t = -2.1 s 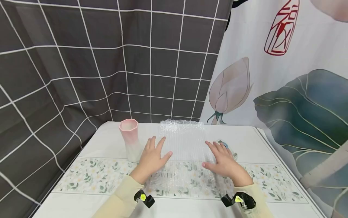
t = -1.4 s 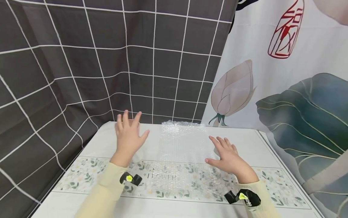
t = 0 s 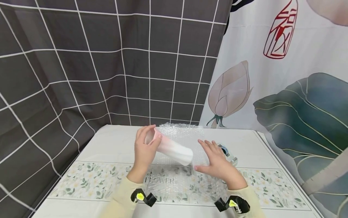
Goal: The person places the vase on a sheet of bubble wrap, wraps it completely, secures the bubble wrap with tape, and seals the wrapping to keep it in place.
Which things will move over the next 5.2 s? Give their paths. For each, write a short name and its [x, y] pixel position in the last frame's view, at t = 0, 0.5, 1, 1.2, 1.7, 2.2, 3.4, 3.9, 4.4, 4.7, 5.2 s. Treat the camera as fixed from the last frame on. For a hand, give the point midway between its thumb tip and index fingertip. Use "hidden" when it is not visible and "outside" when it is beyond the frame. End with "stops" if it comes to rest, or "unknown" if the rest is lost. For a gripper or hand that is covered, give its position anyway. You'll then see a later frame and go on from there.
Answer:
pink and white vase: [170, 148] [180, 156] [182, 158] [183, 161] [184, 170] [184, 176] [185, 175] [184, 173] [183, 172] [182, 173] [181, 176]
clear bubble wrap sheet: [181, 165] [181, 165] [181, 165] [181, 165] [181, 165] [181, 165] [182, 156] [182, 155] [182, 154] [180, 155] [175, 157]
left hand: [160, 132] [167, 141] [172, 145] [177, 152] [185, 171] [187, 177] [186, 174] [188, 174] [189, 179] [188, 176] [181, 179]
right hand: [199, 154] [192, 159] [193, 167] [197, 166] [197, 173] [199, 180] [193, 182] [191, 175] [191, 174] [192, 173] [188, 179]

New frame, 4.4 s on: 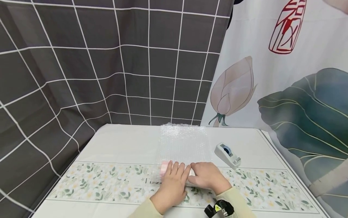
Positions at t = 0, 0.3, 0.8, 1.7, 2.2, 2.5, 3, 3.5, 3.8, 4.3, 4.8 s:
pink and white vase: [184, 173] [183, 174] [182, 177] [182, 181] [181, 182] [182, 182] [182, 182] [182, 183] [182, 182] [183, 183] [183, 186]
clear bubble wrap sheet: [183, 156] [181, 156] [175, 158] [179, 162] [181, 166] [181, 167] [180, 167] [175, 168] [175, 168] [176, 171] [178, 174]
left hand: [190, 180] [189, 177] [183, 180] [182, 185] [181, 188] [181, 187] [180, 185] [179, 188] [179, 184] [172, 187] [174, 189]
right hand: [192, 175] [193, 174] [190, 180] [190, 188] [192, 190] [191, 184] [194, 186] [194, 187] [195, 184] [195, 188] [196, 191]

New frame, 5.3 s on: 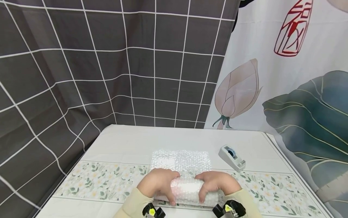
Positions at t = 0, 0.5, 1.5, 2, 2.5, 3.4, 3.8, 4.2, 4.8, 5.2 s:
clear bubble wrap sheet: [183, 176] [183, 177] [182, 176] [184, 179] [185, 182] [184, 184] [185, 186] stops
left hand: [180, 193] [181, 192] [183, 188] [187, 193] [184, 193] [186, 189] [184, 190] [183, 193] [183, 188] [186, 192]
right hand: [200, 195] [203, 192] [196, 193] [196, 194] [195, 190] [193, 191] [194, 189] [193, 187] [191, 188] [194, 193]

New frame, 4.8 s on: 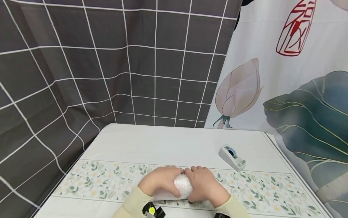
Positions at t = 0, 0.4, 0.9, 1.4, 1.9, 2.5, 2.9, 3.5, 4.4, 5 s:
pink and white vase: [183, 185] [185, 187] [186, 187] [183, 186] [185, 187] [187, 184] [186, 181] [186, 176] [185, 170] [185, 166]
clear bubble wrap sheet: [183, 185] [185, 187] [186, 187] [183, 186] [185, 187] [187, 184] [186, 181] [186, 176] [185, 170] [185, 166]
left hand: [183, 188] [186, 191] [184, 192] [183, 188] [185, 192] [187, 187] [187, 184] [185, 178] [183, 171] [183, 166]
right hand: [191, 188] [194, 193] [193, 188] [189, 188] [192, 192] [191, 189] [192, 185] [194, 182] [192, 172] [194, 167]

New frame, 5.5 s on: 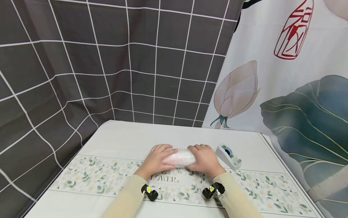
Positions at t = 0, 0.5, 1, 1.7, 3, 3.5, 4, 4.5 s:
strip of clear tape: hidden hidden hidden [236, 158] [240, 160] [241, 160] [247, 156] [224, 156]
right hand: [190, 158] [234, 148] [237, 160] [240, 161] [249, 164] [249, 165] [254, 159] [227, 158]

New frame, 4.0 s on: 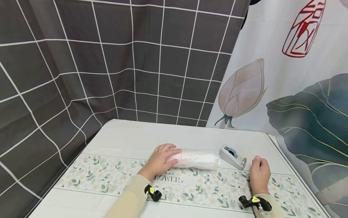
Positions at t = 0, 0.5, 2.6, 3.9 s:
strip of clear tape: [253, 157] [229, 157] [184, 177] hidden
left hand: [182, 156] [184, 155] [191, 152] [190, 152]
right hand: [260, 160] [232, 159] [189, 184] [197, 158]

